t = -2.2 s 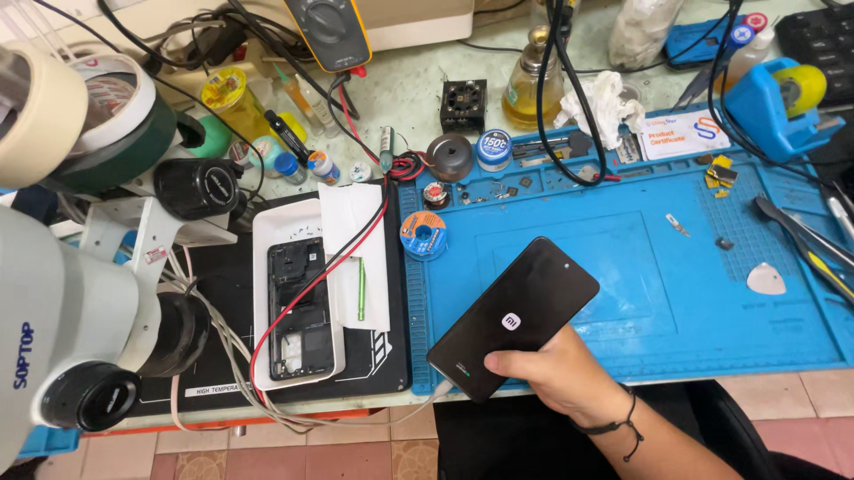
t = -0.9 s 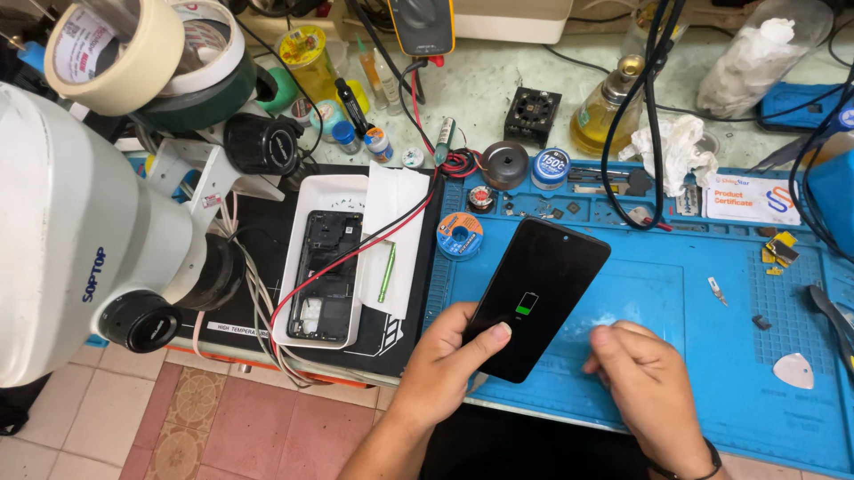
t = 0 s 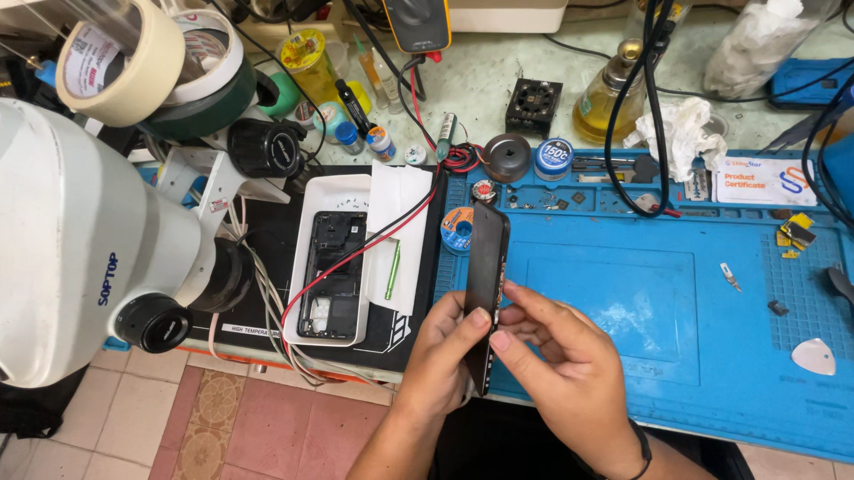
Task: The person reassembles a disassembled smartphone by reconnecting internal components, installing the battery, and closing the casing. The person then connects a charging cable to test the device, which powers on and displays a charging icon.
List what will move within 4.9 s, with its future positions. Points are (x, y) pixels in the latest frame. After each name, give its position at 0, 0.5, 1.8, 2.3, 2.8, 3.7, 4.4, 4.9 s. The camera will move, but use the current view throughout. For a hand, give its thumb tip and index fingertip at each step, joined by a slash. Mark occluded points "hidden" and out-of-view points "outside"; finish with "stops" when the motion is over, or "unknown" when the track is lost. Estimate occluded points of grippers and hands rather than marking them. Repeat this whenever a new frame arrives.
black Xiaomi smartphone: (486, 296) (499, 306) (522, 310) (526, 311) (527, 311) (551, 303) stops
white charging cable: (371, 380) (377, 383) (394, 392) stops
left hand: (479, 309)/(491, 303) (488, 329)/(507, 312) (522, 350)/(515, 321) (528, 351)/(516, 323) (532, 353)/(517, 322) (544, 361)/(530, 328) (542, 375)/(522, 318) (545, 373)/(524, 321)
right hand: (497, 342)/(507, 287) (516, 351)/(520, 297) (553, 349)/(556, 324) (557, 352)/(560, 326) (561, 351)/(565, 325) (600, 350)/(603, 330) (615, 346)/(618, 330) (613, 353)/(621, 334)

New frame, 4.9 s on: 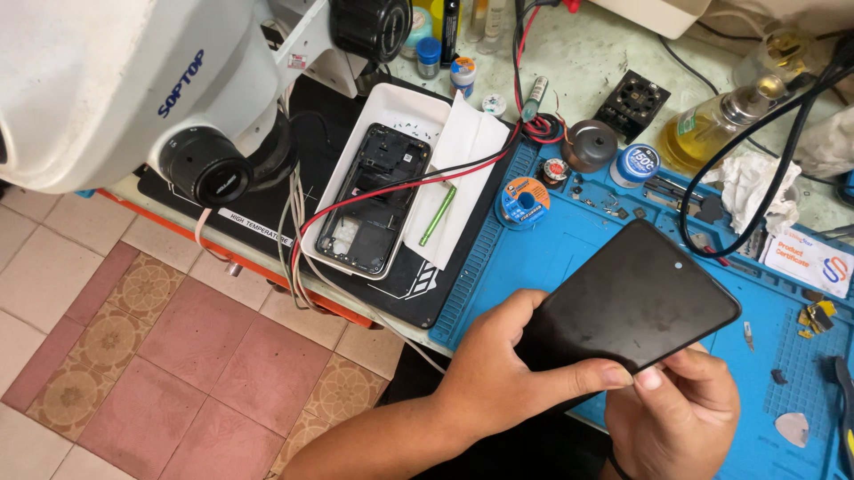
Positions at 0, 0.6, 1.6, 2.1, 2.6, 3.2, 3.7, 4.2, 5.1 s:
black Xiaomi smartphone: (622, 309) (617, 312) (621, 313) (622, 314) (622, 313) (612, 316) (593, 318) stops
left hand: (616, 379)/(585, 319) (618, 379)/(583, 322) (624, 383)/(587, 324) (625, 383)/(586, 328) (628, 384)/(587, 326) (618, 380)/(582, 323) (602, 377)/(567, 324) stops
right hand: (644, 375)/(666, 361) (640, 379)/(661, 365) (642, 378)/(663, 358) (643, 379)/(664, 361) (645, 379)/(667, 360) (634, 379)/(648, 362) (615, 375)/(630, 361) stops

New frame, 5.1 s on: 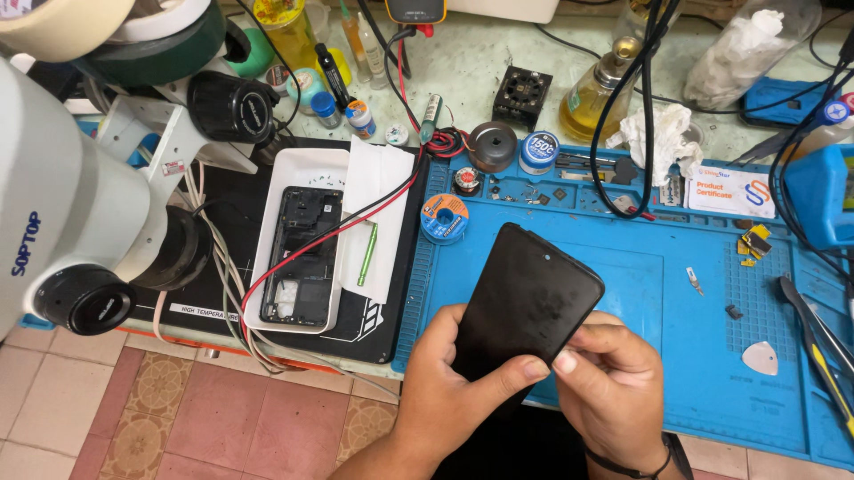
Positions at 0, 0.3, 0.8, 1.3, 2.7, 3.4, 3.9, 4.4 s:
black Xiaomi smartphone: (523, 313) (523, 315) (502, 312) (501, 316) (510, 317) (515, 319) (517, 302) (521, 291)
white charging cable: (376, 385) (376, 385) (376, 385) (376, 385) (376, 385) (376, 385) (376, 385) (351, 383)
left hand: (537, 369)/(501, 326) (535, 371)/(500, 328) (512, 356)/(490, 318) (511, 361)/(488, 320) (521, 371)/(493, 325) (530, 370)/(497, 328) (516, 339)/(481, 307) (487, 366)/(477, 314)
right hand: (565, 359)/(572, 335) (562, 362)/(569, 338) (540, 355)/(546, 328) (537, 361)/(544, 334) (545, 368)/(555, 344) (555, 367)/(560, 344) (551, 357)/(565, 303) (523, 335)/(530, 284)

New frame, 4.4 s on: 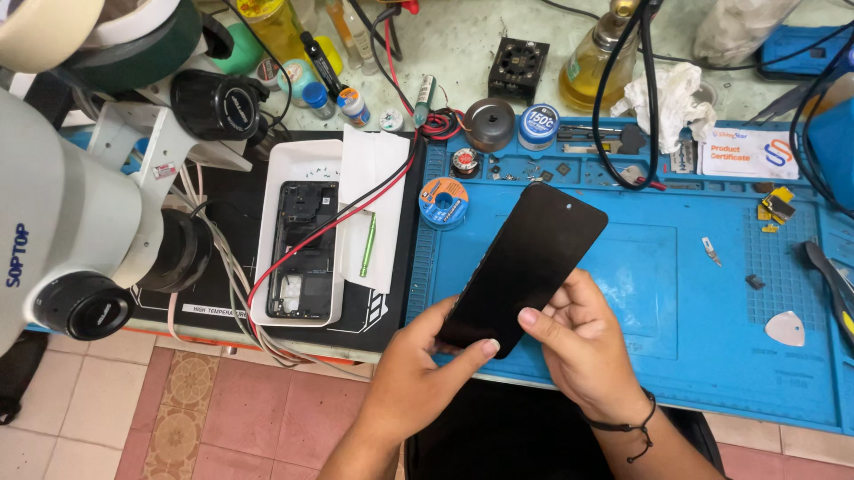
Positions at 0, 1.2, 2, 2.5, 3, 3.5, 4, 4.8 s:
black Xiaomi smartphone: (523, 271) (521, 272) (581, 253) (561, 256) (567, 253) (562, 255) (556, 256) (556, 259)
left hand: (492, 348)/(480, 297) (482, 348)/(466, 300) (466, 427)/(470, 372) (538, 314)/(536, 291) (543, 313)/(538, 296) (545, 308)/(543, 291) (539, 309)/(539, 292) (537, 312)/(538, 292)
right hand: (527, 316)/(532, 263) (519, 310)/(535, 266) (583, 294)/(593, 231) (577, 297)/(578, 257) (585, 294)/(582, 274) (581, 294)/(578, 276) (576, 296)/(573, 275) (577, 298)/(578, 281)

